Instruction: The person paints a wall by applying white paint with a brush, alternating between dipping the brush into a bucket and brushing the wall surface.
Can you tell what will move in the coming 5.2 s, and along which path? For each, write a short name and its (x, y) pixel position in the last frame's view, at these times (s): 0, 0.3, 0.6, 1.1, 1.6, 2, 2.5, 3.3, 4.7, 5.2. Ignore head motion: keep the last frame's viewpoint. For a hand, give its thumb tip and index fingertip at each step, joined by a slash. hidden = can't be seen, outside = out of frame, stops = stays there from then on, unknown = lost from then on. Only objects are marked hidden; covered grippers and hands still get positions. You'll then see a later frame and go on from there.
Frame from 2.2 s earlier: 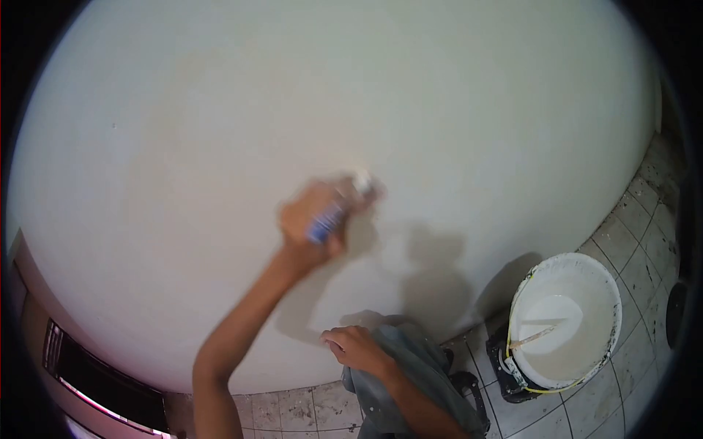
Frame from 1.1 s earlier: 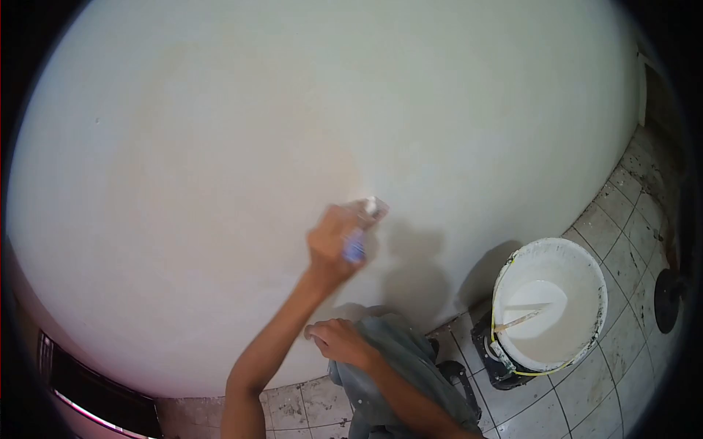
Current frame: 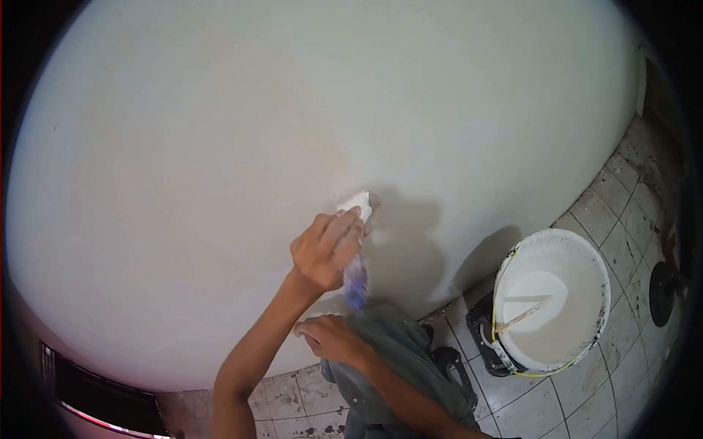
paintbrush with blue handle: (355, 241) (329, 228) (373, 253) (334, 236) (373, 277) (341, 262) (353, 270) (362, 260) (99, 18) (284, 199)
left hand: (355, 228)/(353, 233) (330, 224)/(339, 222) (371, 255)/(379, 255) (332, 221)/(333, 221) (370, 274)/(379, 275) (342, 257)/(347, 261) (358, 268)/(363, 273) (370, 266)/(367, 270) unknown
right hand: (310, 334)/(302, 333) (310, 331)/(305, 332) (313, 335)/(309, 331) (310, 333)/(304, 331) (310, 330)/(309, 325) (307, 334)/(305, 329) (310, 334)/(307, 330) (308, 331)/(303, 324) (313, 335)/(306, 334) (327, 335)/(313, 328)

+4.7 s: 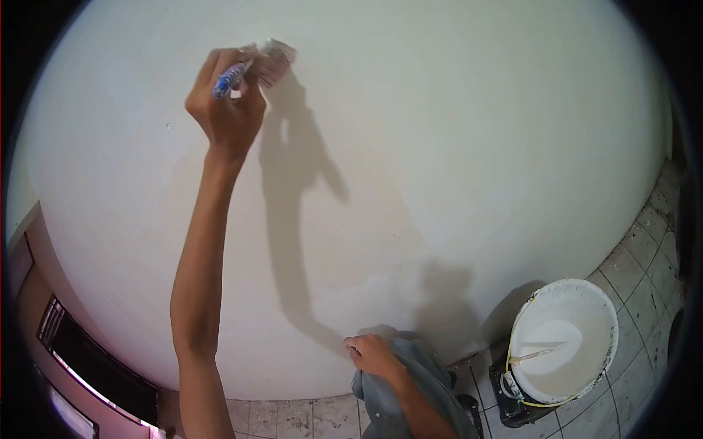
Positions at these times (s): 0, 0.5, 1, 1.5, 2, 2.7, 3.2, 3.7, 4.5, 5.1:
paintbrush with blue handle: (253, 65) (370, 227) (482, 344) (544, 314) (554, 318) (552, 323) (588, 328) (613, 352) (614, 348) (613, 357)
left hand: (252, 61)/(254, 52) (373, 236)/(376, 231) (484, 345)/(494, 327) (438, 301)/(435, 299) (442, 300)/(441, 300) (444, 304)/(443, 303) (445, 306)/(444, 305) (446, 308)/(444, 308) stops
right hand: (353, 349)/(347, 347) (372, 339)/(362, 332) (471, 348)/(482, 335) (554, 319)/(562, 312) (564, 313)/(569, 311) (560, 317)/(564, 315) (611, 317)/(609, 325) (636, 340)/(631, 351) (641, 340)/(635, 351) (639, 351)/(633, 360)

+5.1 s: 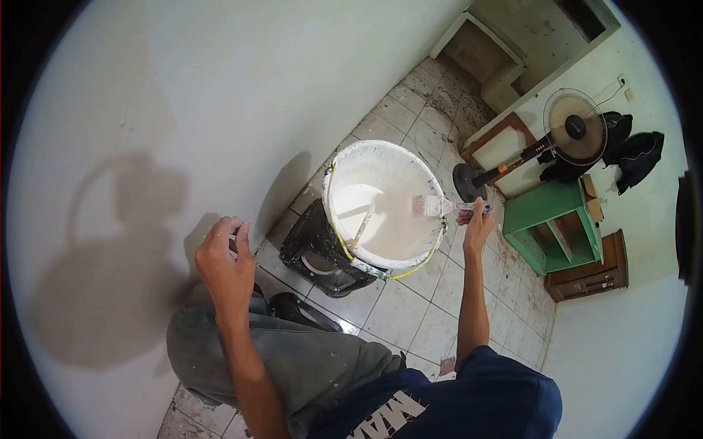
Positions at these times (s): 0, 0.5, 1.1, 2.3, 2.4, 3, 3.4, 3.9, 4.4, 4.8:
paintbrush with blue handle: (450, 206) (449, 205) (445, 207) (451, 194) (452, 195) (466, 194) (471, 160) (457, 161) (484, 126) outside
left hand: (243, 228)/(239, 226) (242, 229)/(240, 227) (241, 230)/(238, 227) (243, 231)/(239, 232) (244, 231)/(239, 232) (243, 236)/(238, 234) (247, 236)/(242, 237) (246, 243)/(241, 243) (241, 250)/(237, 251) (231, 256)/(226, 258)
right hand: (481, 198)/(475, 205) (479, 196)/(473, 203) (476, 201)/(471, 207) (487, 198)/(477, 209) (489, 200)/(478, 210) (487, 196)/(477, 214) (501, 180)/(488, 186) (501, 185)/(487, 184) (522, 158)/(509, 152) (562, 49)/(535, 15)

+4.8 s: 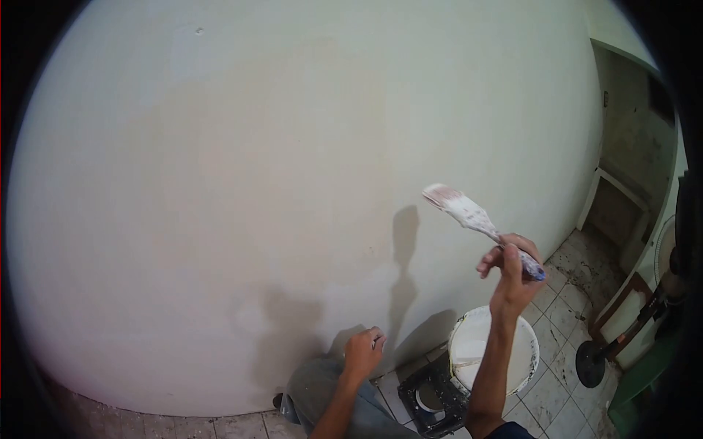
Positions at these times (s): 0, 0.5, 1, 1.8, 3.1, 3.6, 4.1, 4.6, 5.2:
paintbrush with blue handle: (483, 225) (445, 205) (442, 202) (443, 196) (422, 256) (416, 288) (420, 295) (423, 247) (428, 135)
right hand: (508, 244)/(502, 235) (464, 226)/(460, 214) (461, 223)/(458, 211) (458, 213)/(453, 204) (427, 272)/(428, 261) (420, 301)/(420, 293) (423, 304)/(423, 299) (421, 250)/(420, 246) (430, 134)/(429, 129)

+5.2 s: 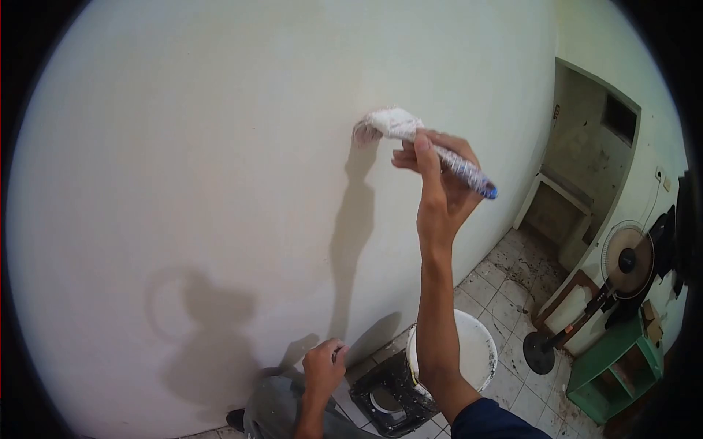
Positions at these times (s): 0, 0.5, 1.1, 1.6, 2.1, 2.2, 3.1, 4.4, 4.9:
paintbrush with blue handle: (418, 137) (446, 64) (422, 131) (396, 224) (380, 278) (377, 286) (375, 300) (441, 44) (468, 60)
right hand: (424, 136)/(420, 131) (454, 60)/(448, 57) (430, 137)/(424, 136) (401, 235)/(400, 231) (384, 287)/(384, 282) (381, 294)/(381, 290) (378, 309)/(376, 306) (438, 35)/(433, 37) (474, 58)/(468, 59)

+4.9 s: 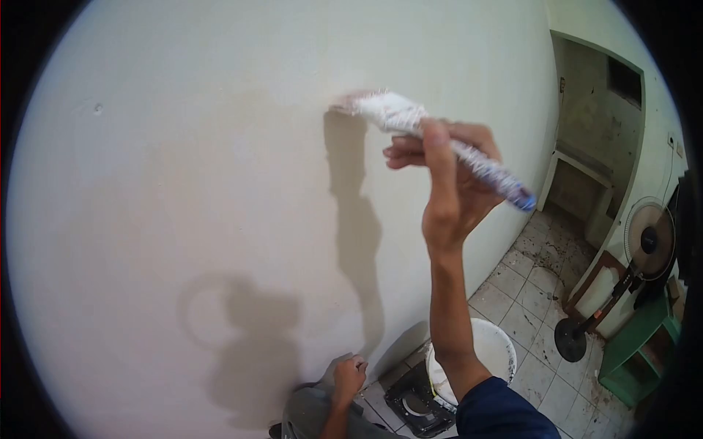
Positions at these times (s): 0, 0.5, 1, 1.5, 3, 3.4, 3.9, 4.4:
paintbrush with blue handle: (428, 131) (402, 242) (393, 313) (393, 303) (368, 167) (351, 142) (334, 179) (326, 186)
right hand: (434, 129)/(430, 126) (410, 256)/(412, 251) (399, 321)/(400, 322) (395, 301)/(399, 310) (382, 162)/(384, 172) (348, 145)/(360, 144) (310, 200)/(349, 170) (305, 199)/(340, 168)

